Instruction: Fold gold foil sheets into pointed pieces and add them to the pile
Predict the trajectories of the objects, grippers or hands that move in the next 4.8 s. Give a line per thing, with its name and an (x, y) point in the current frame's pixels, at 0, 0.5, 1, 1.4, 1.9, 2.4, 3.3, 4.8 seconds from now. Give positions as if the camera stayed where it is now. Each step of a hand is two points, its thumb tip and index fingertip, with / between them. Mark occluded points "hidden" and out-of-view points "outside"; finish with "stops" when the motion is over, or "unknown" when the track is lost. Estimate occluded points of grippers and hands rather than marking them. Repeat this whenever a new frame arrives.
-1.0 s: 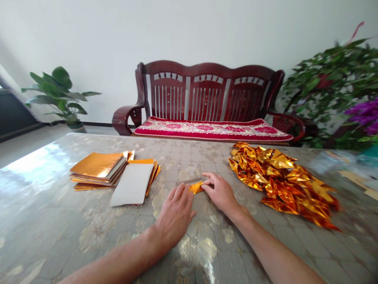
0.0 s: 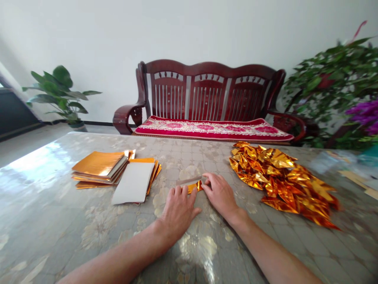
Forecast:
left hand: (199, 209)/(196, 189) (200, 208)/(193, 188) (196, 207)/(188, 192) (188, 211)/(181, 192) (180, 195)/(190, 194) (191, 195)/(196, 195) (191, 191)/(193, 196) (188, 189)/(190, 188)
right hand: (205, 184)/(202, 177) (202, 191)/(195, 187) (206, 195)/(196, 188) (211, 192)/(203, 186) (199, 197)/(196, 195) (199, 198)/(196, 196) (198, 193)/(199, 196) (198, 192)/(199, 195)

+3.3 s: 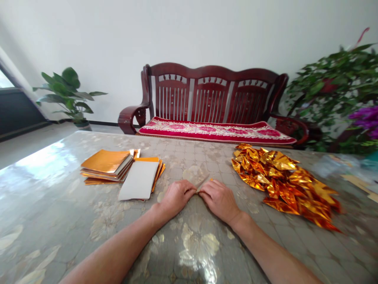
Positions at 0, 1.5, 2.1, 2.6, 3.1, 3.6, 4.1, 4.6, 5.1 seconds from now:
left hand: (194, 190)/(197, 195) (191, 188)/(194, 187) (190, 189)/(193, 183) (189, 189)/(191, 185) (194, 191)/(192, 195) (192, 190)/(191, 194) (188, 191)/(189, 193) (188, 196)/(196, 197) (190, 192)/(193, 194)

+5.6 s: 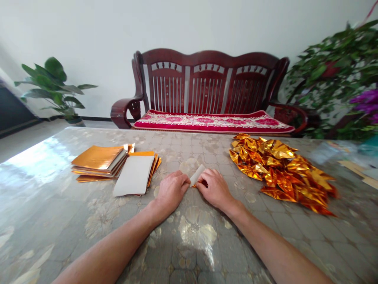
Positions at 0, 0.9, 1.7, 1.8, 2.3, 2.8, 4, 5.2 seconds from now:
small folded gold foil sheet: (196, 177) (196, 176) (197, 177) (197, 176) (197, 177) (197, 176) (198, 177) (204, 185)
left hand: (187, 183)/(189, 186) (190, 183)/(189, 187) (191, 183)/(189, 186) (191, 183)/(189, 186) (191, 183)/(189, 187) (191, 183)/(188, 187) (198, 194)/(200, 195) (207, 205)/(211, 202)
right hand: (198, 182)/(201, 186) (198, 183)/(200, 186) (200, 179)/(203, 185) (200, 179)/(204, 185) (201, 180)/(205, 186) (201, 180)/(206, 186) (203, 178)/(206, 180) (211, 175)/(209, 175)

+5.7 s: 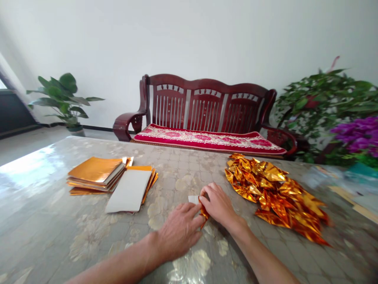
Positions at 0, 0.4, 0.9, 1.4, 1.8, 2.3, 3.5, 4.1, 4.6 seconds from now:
small folded gold foil sheet: (200, 206) (200, 207) (201, 209) (201, 209) (200, 212) (200, 214) stops
right hand: (203, 196)/(203, 198) (204, 196)/(203, 199) (205, 198)/(203, 197) (204, 201)/(206, 204) (205, 201)/(203, 203) (204, 202)/(201, 204) (204, 203)/(200, 204) (203, 205)/(200, 206) (204, 205)/(201, 208)

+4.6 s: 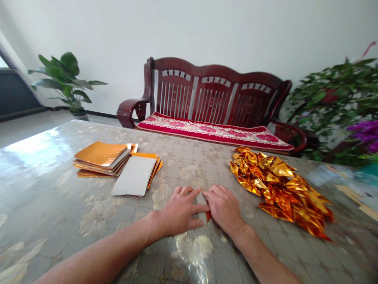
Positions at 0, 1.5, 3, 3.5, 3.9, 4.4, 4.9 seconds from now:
small folded gold foil sheet: (203, 204) (205, 206) (206, 207) (208, 207) (208, 206) (203, 196) (201, 194)
left hand: (203, 223)/(211, 210) (203, 224)/(211, 211) (203, 222)/(211, 210) (204, 222)/(211, 211) (208, 224)/(210, 211) (207, 217)/(207, 217) (195, 205)/(194, 204)
right hand: (208, 195)/(205, 198) (212, 197)/(207, 200) (215, 201)/(207, 205) (214, 200)/(209, 206) (223, 202)/(213, 208) (215, 200)/(207, 204) (212, 200)/(204, 203)

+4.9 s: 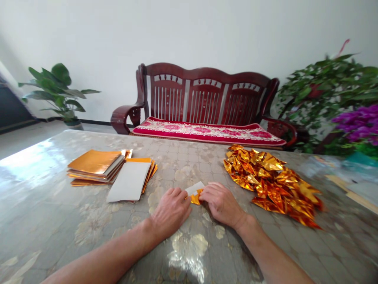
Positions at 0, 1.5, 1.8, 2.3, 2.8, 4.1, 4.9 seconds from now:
left hand: (189, 205)/(189, 204) (195, 211)/(197, 204) (195, 210)/(199, 204) (195, 209)/(201, 203) (198, 211)/(205, 203) stops
right hand: (206, 199)/(198, 202) (203, 193)/(199, 193) (204, 194)/(201, 193) (202, 192)/(201, 194) (203, 192)/(201, 192) (202, 192)/(202, 197) (206, 188)/(204, 189)

